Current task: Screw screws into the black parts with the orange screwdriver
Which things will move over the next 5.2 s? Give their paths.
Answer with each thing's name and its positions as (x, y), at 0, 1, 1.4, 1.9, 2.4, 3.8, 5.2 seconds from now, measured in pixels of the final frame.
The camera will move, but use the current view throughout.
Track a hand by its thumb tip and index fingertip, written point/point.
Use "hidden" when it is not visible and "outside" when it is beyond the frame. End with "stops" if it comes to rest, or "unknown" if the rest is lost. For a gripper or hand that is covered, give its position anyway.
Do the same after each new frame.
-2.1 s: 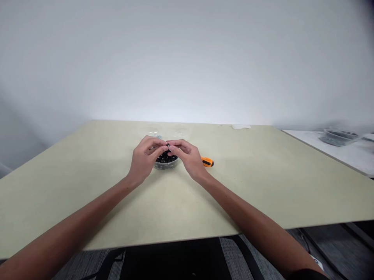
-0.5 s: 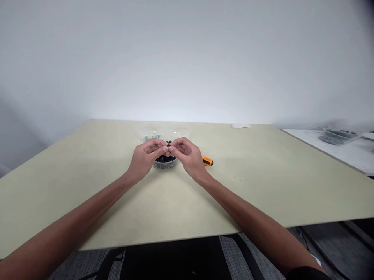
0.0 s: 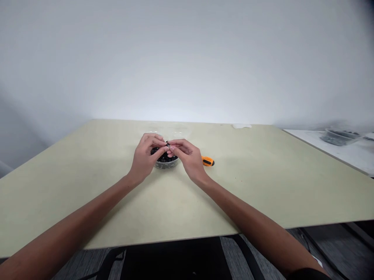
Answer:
orange and black screwdriver: (207, 161) (207, 161) (202, 153) (200, 146) stops
right hand: (171, 146)/(169, 144) (191, 148)/(190, 146) (205, 156)/(205, 154) (208, 148)/(205, 144) (208, 150)/(204, 146) (208, 151)/(205, 146) (210, 146)/(208, 144)

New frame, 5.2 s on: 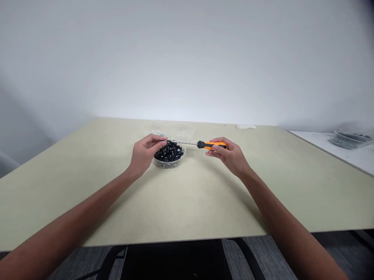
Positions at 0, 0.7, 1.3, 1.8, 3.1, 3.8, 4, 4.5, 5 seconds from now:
orange and black screwdriver: (205, 145) (205, 145) (204, 146) (203, 147) (187, 130) (189, 139) stops
small black part with screw: (167, 141) (167, 140) (167, 141) (167, 141) (152, 131) (154, 137) stops
left hand: (167, 142)/(166, 140) (166, 142)/(166, 139) (165, 142)/(165, 141) (165, 143)/(165, 141) (150, 133)/(150, 132) (152, 139)/(153, 138) stops
right hand: (213, 145)/(211, 144) (214, 145)/(211, 143) (213, 147)/(209, 145) (214, 144)/(209, 142) (200, 126)/(199, 125) (200, 136)/(200, 132) (202, 132)/(200, 133) (201, 134)/(201, 131) (200, 136)/(202, 129)

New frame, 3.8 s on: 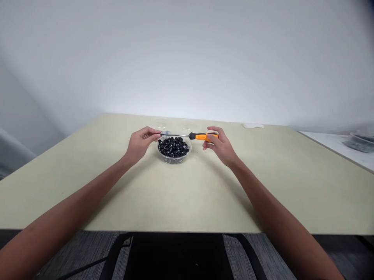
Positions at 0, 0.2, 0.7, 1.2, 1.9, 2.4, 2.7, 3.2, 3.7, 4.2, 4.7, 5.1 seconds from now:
right hand: (207, 134)/(207, 130) (210, 130)/(207, 130) (208, 132)/(208, 129) (208, 134)/(209, 127) (213, 135)/(211, 131) (214, 135)/(214, 129) (217, 131)/(215, 130) (214, 134)/(214, 128) (214, 133)/(213, 130) (214, 133)/(210, 133) (213, 135)/(211, 130) (211, 137)/(211, 131)

